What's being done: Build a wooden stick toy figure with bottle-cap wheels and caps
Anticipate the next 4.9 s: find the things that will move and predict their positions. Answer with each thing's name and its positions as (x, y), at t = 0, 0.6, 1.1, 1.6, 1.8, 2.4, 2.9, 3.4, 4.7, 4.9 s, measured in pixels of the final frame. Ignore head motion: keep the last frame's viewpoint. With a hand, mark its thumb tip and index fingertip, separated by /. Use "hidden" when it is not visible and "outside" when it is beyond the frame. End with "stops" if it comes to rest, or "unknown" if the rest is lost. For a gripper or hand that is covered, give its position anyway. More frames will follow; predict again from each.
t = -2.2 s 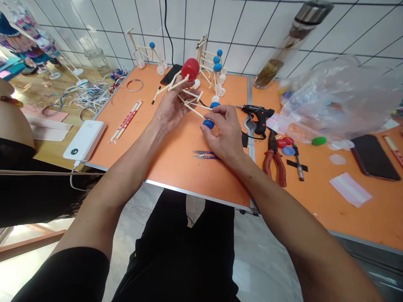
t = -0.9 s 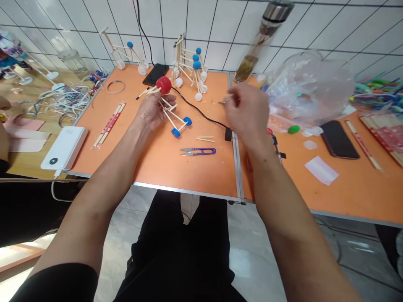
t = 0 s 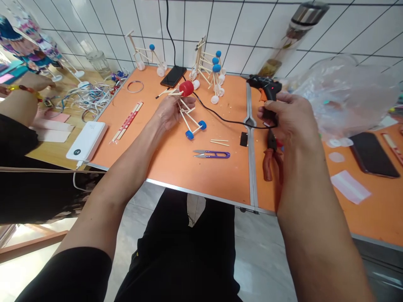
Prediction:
black hot glue gun: (267, 88) (229, 100) (215, 104) stops
left hand: (187, 82)/(190, 89) (194, 85)/(195, 93) (198, 88)/(196, 96) (194, 91)/(195, 96) (195, 87)/(195, 96) (195, 86)/(196, 96) (196, 87)/(196, 97) (195, 87)/(195, 96) (194, 84)/(195, 97) (195, 82)/(195, 97)
right hand: (263, 111)/(276, 99) (224, 103)/(228, 111) (204, 110)/(212, 115) (206, 108)/(209, 115) stops

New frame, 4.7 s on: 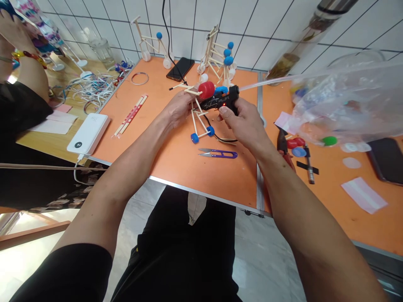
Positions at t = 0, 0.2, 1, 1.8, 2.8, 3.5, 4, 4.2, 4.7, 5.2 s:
wooden stick tricycle with red and blue cap wheels: (198, 108) (198, 108) (198, 108) (198, 108) (195, 107) (194, 106) (196, 106) (197, 106) (194, 108) (210, 90)
black hot glue gun: (224, 100) (223, 100) (226, 99) (226, 99) (243, 97) (264, 106) stops
left hand: (204, 77)/(203, 91) (205, 75)/(204, 91) (204, 83)/(202, 91) (201, 80)/(202, 90) (203, 81)/(201, 90) (204, 78)/(204, 87) (206, 82)/(204, 89) (207, 85)/(203, 90) (202, 74)/(200, 92) (204, 66)/(200, 94)
right hand: (216, 105)/(218, 112) (215, 105)/(217, 111) (216, 104)/(218, 110) (214, 104)/(221, 112) (234, 107)/(242, 108) (259, 113)/(259, 114) (264, 112)/(268, 118) (245, 117)/(245, 108) (207, 133)/(199, 126) (215, 108)/(222, 108)

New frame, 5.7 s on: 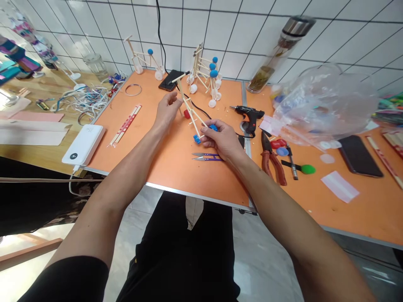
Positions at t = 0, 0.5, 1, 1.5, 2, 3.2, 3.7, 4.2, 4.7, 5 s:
wooden stick tricycle with red and blue cap wheels: (191, 111) (194, 114) (195, 121) (193, 122) (194, 121) stops
left hand: (184, 98)/(179, 97) (195, 99)/(191, 101) (201, 107)/(193, 106) (200, 113)/(189, 108) (202, 114)/(189, 108) (200, 112)/(188, 106) (197, 114)/(188, 106) (194, 114)/(187, 105) (195, 114)/(188, 104) (198, 115)/(190, 105)
right hand: (198, 128)/(203, 126) (203, 133)/(200, 136) (194, 134)/(199, 131) (196, 134)/(202, 138) (195, 135)/(202, 140) (194, 133)/(202, 138) (190, 131)/(201, 138) (188, 131)/(203, 139) (185, 131)/(201, 138) (185, 130)/(201, 139)

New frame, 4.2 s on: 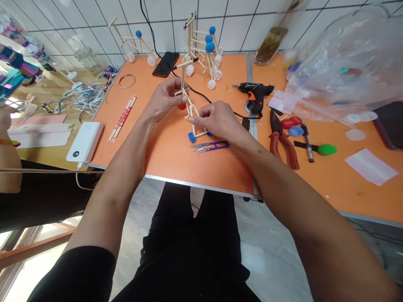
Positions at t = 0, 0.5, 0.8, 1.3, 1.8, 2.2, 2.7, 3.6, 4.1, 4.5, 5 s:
right hand: (185, 119)/(202, 126) (181, 119)/(199, 126) (181, 118)/(199, 126) (181, 120)/(198, 126) (183, 122)/(195, 125) (182, 121)/(194, 124) stops

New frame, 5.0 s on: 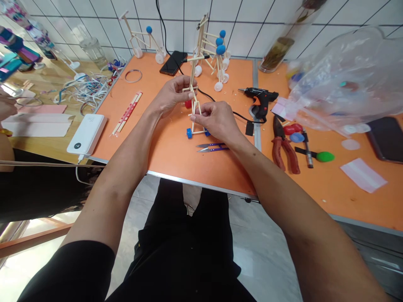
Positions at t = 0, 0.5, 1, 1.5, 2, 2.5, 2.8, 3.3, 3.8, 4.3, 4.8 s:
left hand: (199, 99)/(194, 88) (199, 98)/(194, 87) (199, 98)/(193, 88) (198, 96)/(193, 88) (195, 92)/(188, 88) (192, 89)/(186, 87) stops
right hand: (189, 118)/(198, 121) (190, 118)/(196, 121) (188, 117)/(197, 121) (188, 118)/(197, 121) (199, 108)/(200, 115) (200, 123)/(204, 127) (195, 131)/(204, 125) stops

